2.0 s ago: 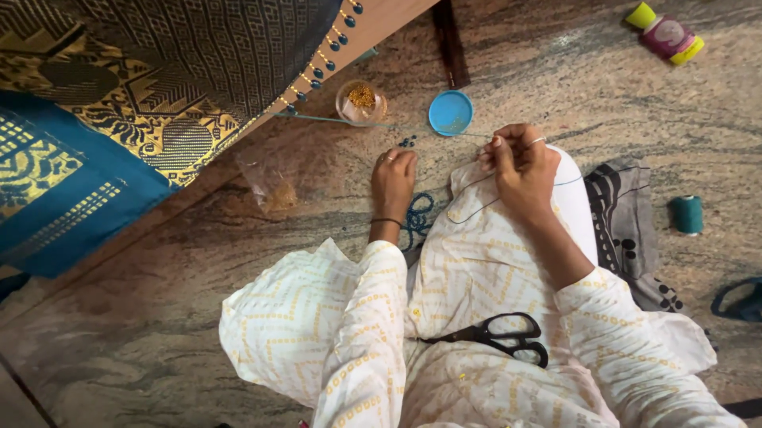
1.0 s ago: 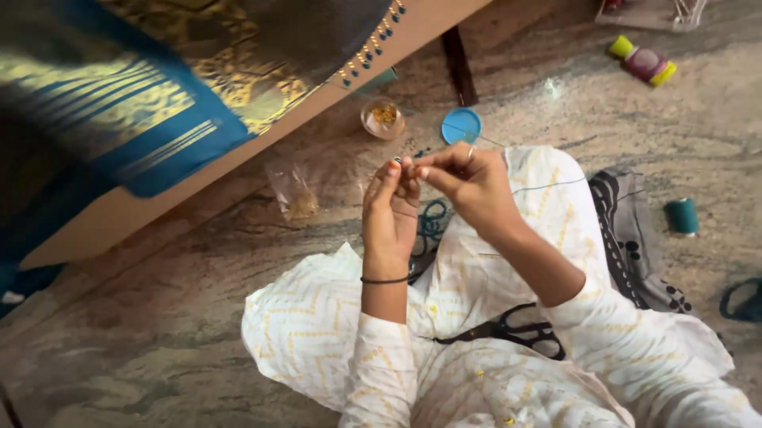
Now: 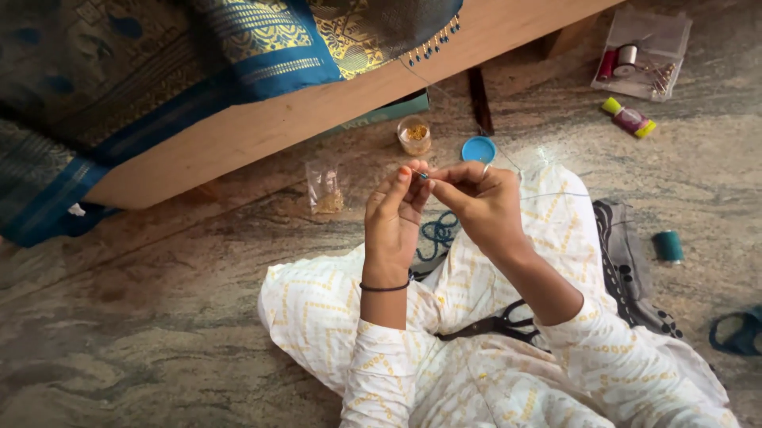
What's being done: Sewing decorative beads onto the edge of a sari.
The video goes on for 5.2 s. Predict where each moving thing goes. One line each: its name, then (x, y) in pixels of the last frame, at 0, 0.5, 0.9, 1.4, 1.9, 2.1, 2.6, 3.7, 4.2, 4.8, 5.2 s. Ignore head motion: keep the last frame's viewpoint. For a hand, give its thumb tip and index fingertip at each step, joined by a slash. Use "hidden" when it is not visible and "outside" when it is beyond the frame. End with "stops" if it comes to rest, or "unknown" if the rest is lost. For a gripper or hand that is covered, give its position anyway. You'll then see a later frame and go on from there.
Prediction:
needle with teal thread: (426, 177) (423, 181) (423, 185) (423, 185) (425, 190) (427, 187) (438, 183) (761, 159) (618, 161) (475, 162) (505, 240)
left hand: (401, 174)/(411, 166) (401, 177)/(413, 171) (403, 180)/(413, 173) (402, 181)/(413, 174) (409, 186)/(414, 180) (415, 186)/(419, 185) (438, 189)/(433, 184) (545, 208)/(547, 208) (424, 126)/(424, 122) (476, 145)/(474, 130) (425, 109)/(432, 82)
right hand: (434, 184)/(433, 178) (430, 186)/(431, 183) (431, 190)/(431, 184) (432, 190)/(431, 185) (430, 193)/(431, 188) (432, 189)/(433, 184) (446, 185)/(442, 179) outside unknown

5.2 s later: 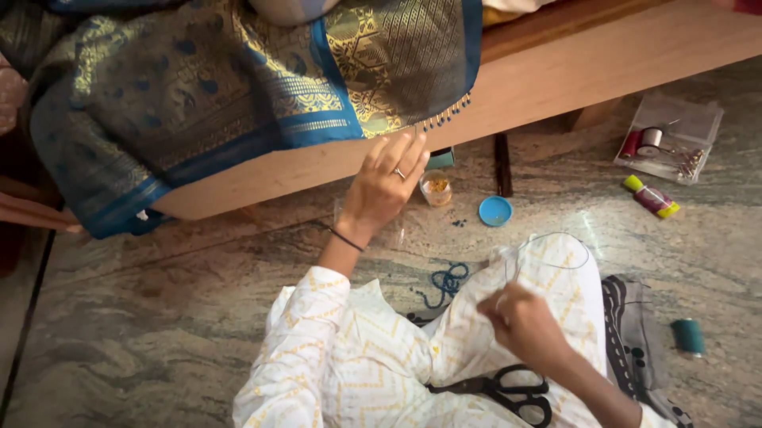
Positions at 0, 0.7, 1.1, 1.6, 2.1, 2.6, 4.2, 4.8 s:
blue and gold sari: (244, 89) (244, 89) (233, 94) (233, 94) (232, 100) (223, 104) stops
small blue bead: hidden (414, 150) (409, 154) (410, 147) (408, 160) (408, 162) (389, 156) (387, 149)
needle with teal thread: (480, 306) (462, 336) (466, 325) (452, 325) (454, 324) (455, 319) hidden (392, 157)
left hand: (414, 176)/(422, 154) (402, 146)/(395, 132) (395, 134)/(403, 127) (420, 140)/(428, 140) (433, 153)/(435, 153) (426, 162)/(427, 163) (385, 163)/(385, 173) (384, 169)/(387, 158)
right hand: (490, 307)/(486, 308) (479, 361)/(475, 361) (488, 351)/(479, 345) (470, 349)/(464, 345) (473, 344)/(467, 343) (476, 344)/(468, 340) (696, 235)/(706, 230) (401, 168)/(402, 166)

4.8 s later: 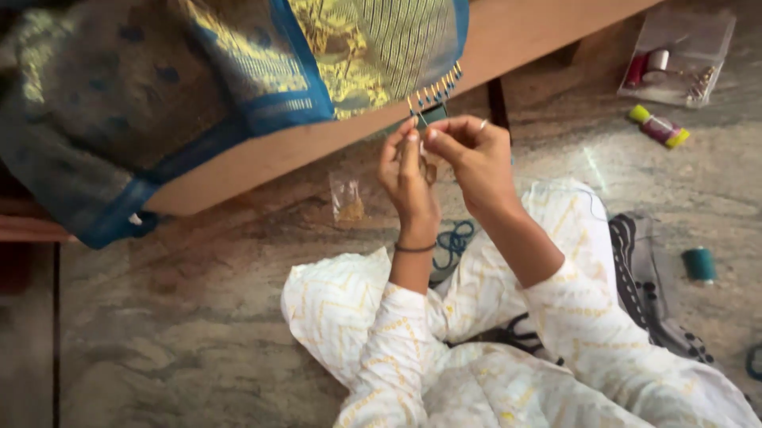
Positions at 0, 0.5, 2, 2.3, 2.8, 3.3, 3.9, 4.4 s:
small blue bead: (413, 114) (419, 118) (426, 122) stops
left hand: (413, 136)/(414, 124) (418, 138)/(421, 127) (420, 141)/(425, 128) (422, 141)/(426, 128) (418, 141)/(427, 134) (409, 115)/(417, 113) (409, 123)/(424, 118) (422, 119)/(430, 115)
right hand: (434, 134)/(434, 131) (431, 140)/(433, 139) (432, 133)/(430, 131) (433, 130)/(443, 126) (436, 134)/(463, 129) (439, 134)/(463, 130) (439, 137)/(464, 133) (436, 140)/(460, 137)

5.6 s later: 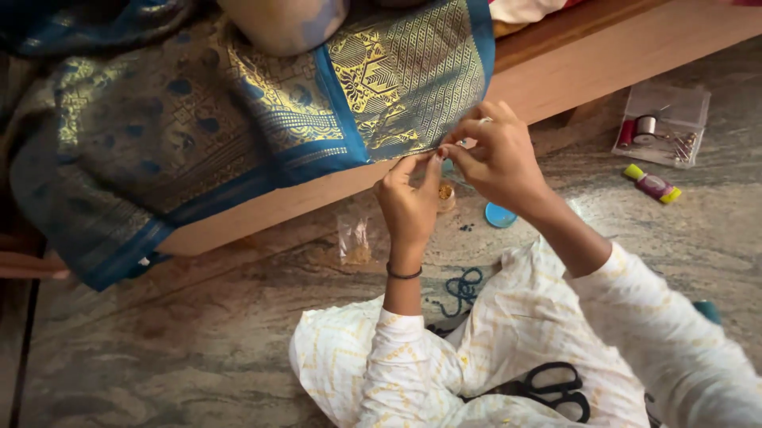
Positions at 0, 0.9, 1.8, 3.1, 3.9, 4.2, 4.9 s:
right hand: (446, 149)/(450, 140) (440, 142)/(436, 136) (437, 134)/(436, 134) (442, 122)/(441, 121) (436, 126)/(435, 127) (437, 130)/(438, 131) (432, 138)/(430, 141)

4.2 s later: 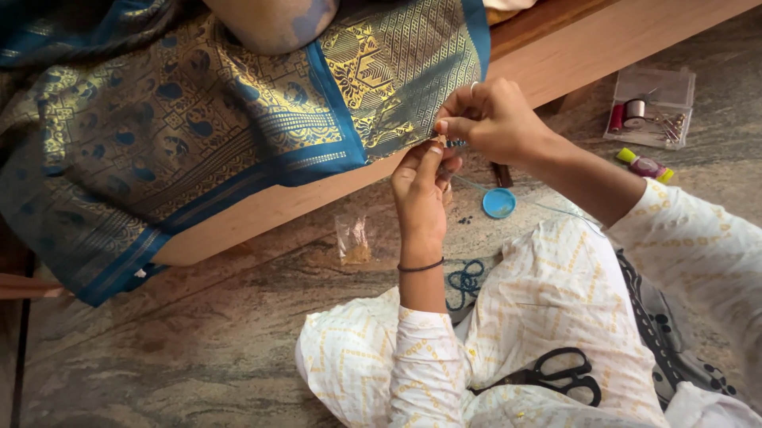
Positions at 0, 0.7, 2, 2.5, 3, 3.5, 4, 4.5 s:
needle with teal thread: (439, 137) (434, 146) (434, 130) (432, 131) (432, 139) (429, 153) (436, 135) (436, 138)
left hand: (435, 147)/(439, 143) (434, 152)/(443, 143) (429, 147)/(435, 141) (425, 143)/(427, 143) (428, 145)/(431, 146) (427, 159)/(429, 163) (434, 168)/(437, 168) (440, 169)/(443, 168)
right hand: (442, 124)/(442, 125) (438, 132)/(437, 135) (442, 114)/(446, 112) (435, 115)/(437, 117) (438, 132)/(433, 126) (446, 138)/(442, 133) (445, 155)/(438, 156) (454, 152)/(442, 156)

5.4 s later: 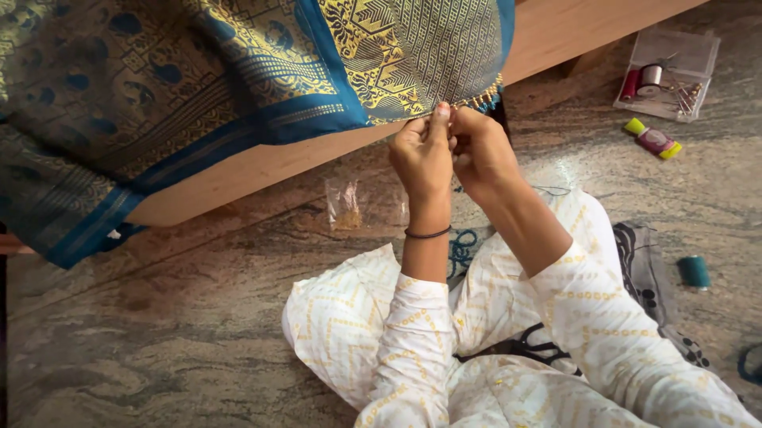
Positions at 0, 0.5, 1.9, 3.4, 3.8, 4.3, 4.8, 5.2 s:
blue and gold sari: (236, 89) (237, 91) (251, 91) (249, 84) (249, 84) (249, 84) (235, 86) (224, 75)
left hand: (443, 104)/(454, 120) (440, 105)/(450, 119) (455, 106)/(457, 114) (459, 121)/(468, 118) (458, 133)/(470, 129) (455, 131)/(465, 131) (451, 131)/(452, 135) (452, 115)/(447, 103)
right hand: (452, 114)/(456, 124) (452, 111)/(459, 122) (466, 118)/(462, 132) (481, 131)/(474, 128) (476, 142)/(466, 145) (475, 150)/(466, 143) (474, 114)/(468, 106) (465, 93)/(460, 92)

